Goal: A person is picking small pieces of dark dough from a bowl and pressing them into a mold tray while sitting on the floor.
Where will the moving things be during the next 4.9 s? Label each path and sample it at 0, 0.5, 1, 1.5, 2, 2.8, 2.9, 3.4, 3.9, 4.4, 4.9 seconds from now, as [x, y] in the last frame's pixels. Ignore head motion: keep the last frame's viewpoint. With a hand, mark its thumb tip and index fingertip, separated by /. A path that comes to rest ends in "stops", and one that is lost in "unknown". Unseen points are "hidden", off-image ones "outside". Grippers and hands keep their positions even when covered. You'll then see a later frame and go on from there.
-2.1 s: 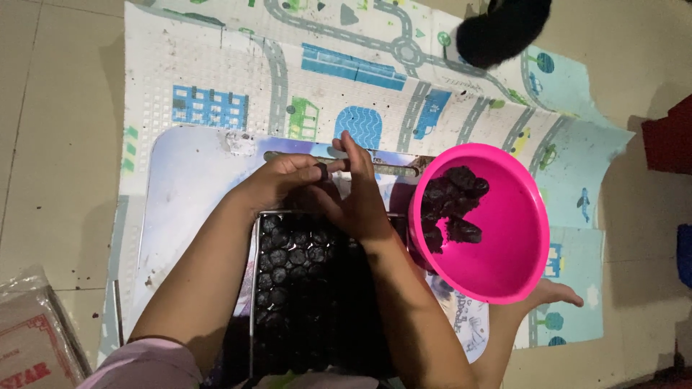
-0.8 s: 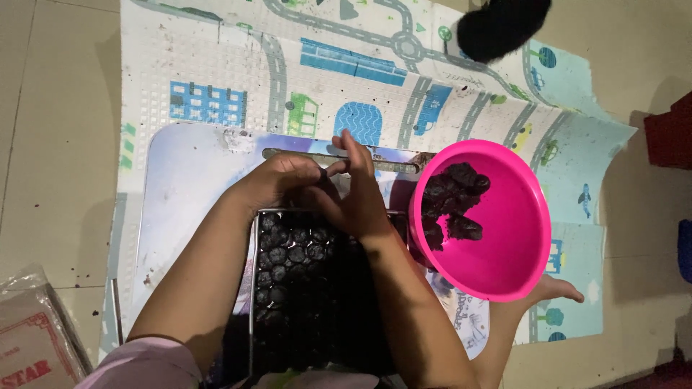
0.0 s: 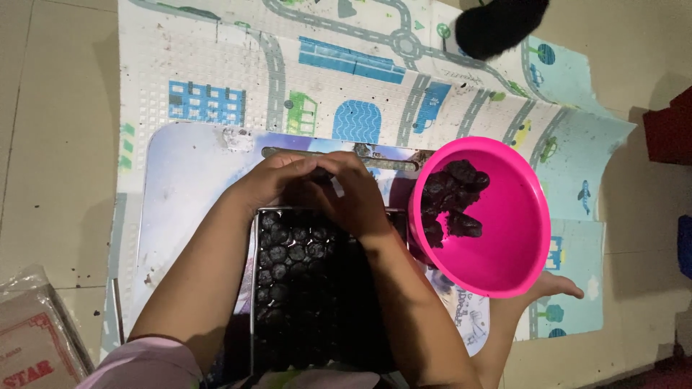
left hand: [318, 160]/[324, 174] [320, 170]/[324, 180] [314, 169]/[315, 181] [313, 176]/[319, 180] [316, 169]/[320, 179] [317, 184]/[321, 191] [316, 184]/[317, 191] [317, 166]/[323, 179] [313, 172]/[321, 178] [312, 176]/[318, 182] [318, 177]/[323, 180]
right hand: [309, 183]/[313, 157] [314, 182]/[316, 159] [314, 180]/[320, 154] [310, 186]/[313, 160] [311, 180]/[314, 162] [308, 190]/[306, 170] [313, 190]/[307, 167] [316, 182]/[314, 158] [310, 189]/[315, 154] [313, 185]/[313, 166] [309, 182]/[318, 155]

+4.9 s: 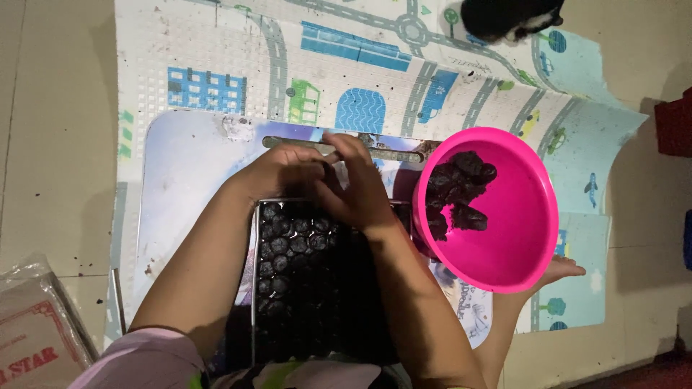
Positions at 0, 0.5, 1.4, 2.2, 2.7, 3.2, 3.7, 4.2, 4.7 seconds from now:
right hand: [310, 174]/[320, 146] [313, 179]/[313, 159] [318, 171]/[320, 150] [312, 174]/[310, 154] [314, 174]/[311, 160] [320, 170]/[314, 151] [318, 173]/[315, 157] [317, 175]/[317, 161] [308, 179]/[317, 150]

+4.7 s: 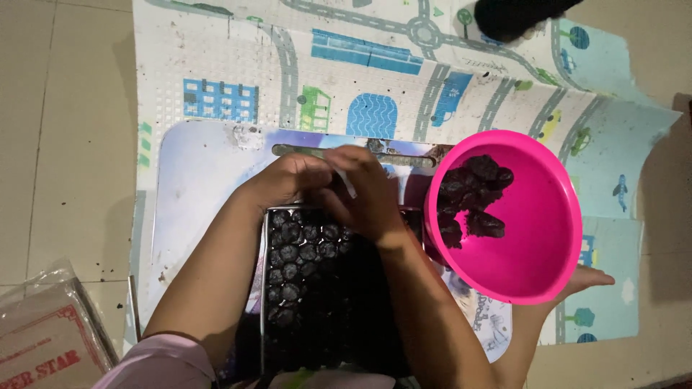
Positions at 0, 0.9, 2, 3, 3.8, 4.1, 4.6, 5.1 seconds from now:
left hand: [324, 175]/[334, 177] [323, 175]/[333, 176] [324, 176]/[335, 172] [328, 164]/[332, 175] [324, 172]/[325, 181] [326, 176]/[330, 180] [325, 176]/[324, 183] [320, 173]/[317, 182]
right hand: [318, 187]/[326, 158] [324, 181]/[326, 166] [320, 184]/[322, 165] [319, 182]/[322, 158] [318, 189]/[325, 150] [312, 190]/[321, 160] [319, 191]/[319, 165] [310, 195]/[312, 164]

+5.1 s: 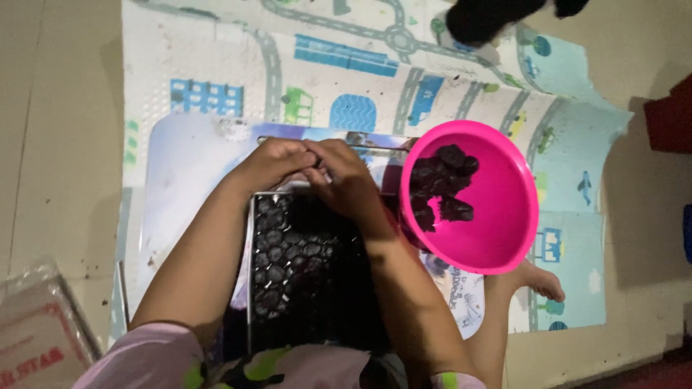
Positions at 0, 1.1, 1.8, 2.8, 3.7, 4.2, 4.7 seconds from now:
small dark dough piece: [317, 160] [294, 140] [301, 148] [324, 133] [322, 132] [320, 129] [316, 121]
left hand: [311, 155]/[309, 164] [291, 137]/[299, 134] [302, 144]/[307, 144] [318, 138]/[326, 126] [324, 140]/[329, 129] [312, 124]/[323, 119] [314, 128]/[322, 118]
right hand: [302, 171]/[305, 142] [498, 302]/[551, 303] [561, 317]/[549, 305] [565, 323]/[553, 307] [563, 314]/[551, 301] [565, 319]/[555, 304] [562, 300]/[550, 297]

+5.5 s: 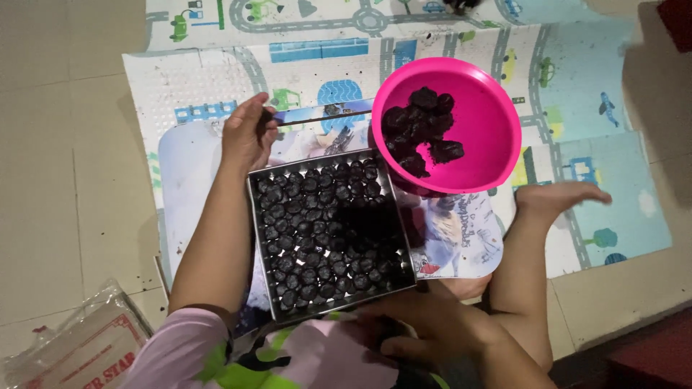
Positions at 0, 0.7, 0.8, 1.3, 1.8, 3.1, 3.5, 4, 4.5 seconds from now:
small dark dough piece: [266, 115] [300, 178] [318, 178] [330, 175] [334, 174] [331, 179] [329, 176] [330, 180] [326, 184]
left hand: [252, 99]/[259, 93] [305, 185]/[304, 162] [317, 190]/[313, 168] [327, 187]/[322, 170] [325, 185]/[323, 173] [329, 186]/[326, 178] [324, 185]/[323, 171] [327, 191]/[322, 185] [322, 192]/[318, 190]
right hand: [605, 198]/[588, 194] [326, 192]/[327, 151] [334, 187]/[328, 162] [341, 182]/[335, 161] [339, 185]/[339, 154] [337, 185]/[333, 167] [337, 183]/[334, 166] [337, 183]/[334, 176] [332, 187]/[328, 175]

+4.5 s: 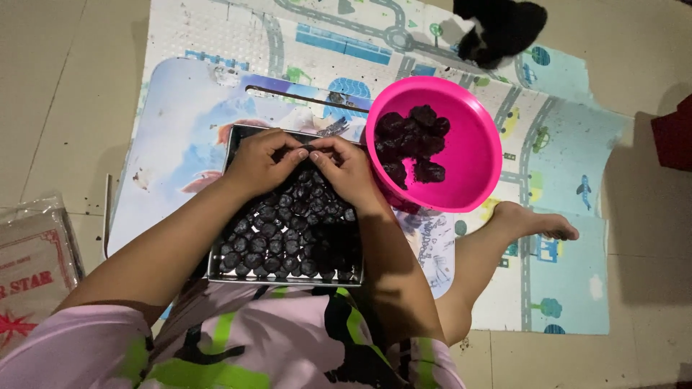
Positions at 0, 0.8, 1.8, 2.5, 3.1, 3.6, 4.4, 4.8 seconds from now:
left hand: [302, 153]/[299, 151] [299, 149]/[300, 140] [298, 148]/[300, 139] [303, 156]/[303, 138] [302, 155]/[305, 136] [301, 154]/[304, 139] stops
right hand: [313, 156]/[312, 143] [312, 158]/[319, 132] [321, 151]/[322, 138] [323, 147]/[322, 134] [322, 148]/[321, 134] [322, 149]/[320, 135] [317, 153]/[318, 135] [316, 156]/[316, 137]

